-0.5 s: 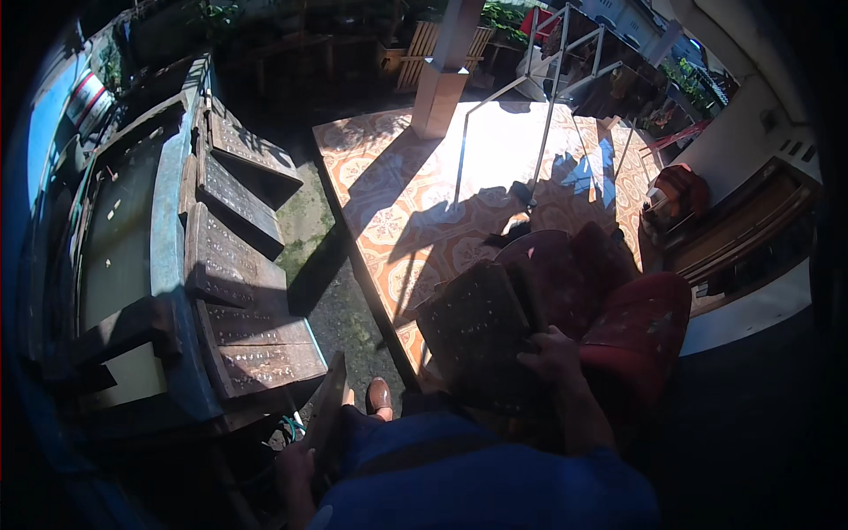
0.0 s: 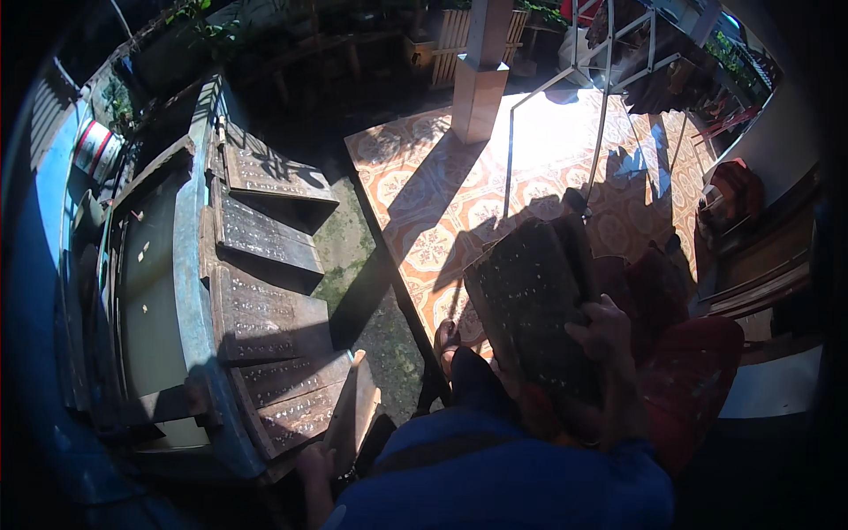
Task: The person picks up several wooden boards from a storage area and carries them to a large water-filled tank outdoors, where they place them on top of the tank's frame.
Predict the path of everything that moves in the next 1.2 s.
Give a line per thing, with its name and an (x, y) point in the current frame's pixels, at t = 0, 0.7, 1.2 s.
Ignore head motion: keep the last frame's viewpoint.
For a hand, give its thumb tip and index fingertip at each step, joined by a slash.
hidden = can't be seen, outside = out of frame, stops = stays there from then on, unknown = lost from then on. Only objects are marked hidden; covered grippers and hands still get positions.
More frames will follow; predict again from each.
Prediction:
stack of dark wooden boards: (533, 311) (545, 215) (543, 158)
light brown wooden board: (351, 417) (350, 317) (358, 253)
left hand: (335, 453)/(323, 452) (327, 352)/(316, 351) (343, 289)/(335, 293)
right hand: (572, 327)/(583, 308) (563, 234)/(572, 229) (571, 165)/(583, 165)

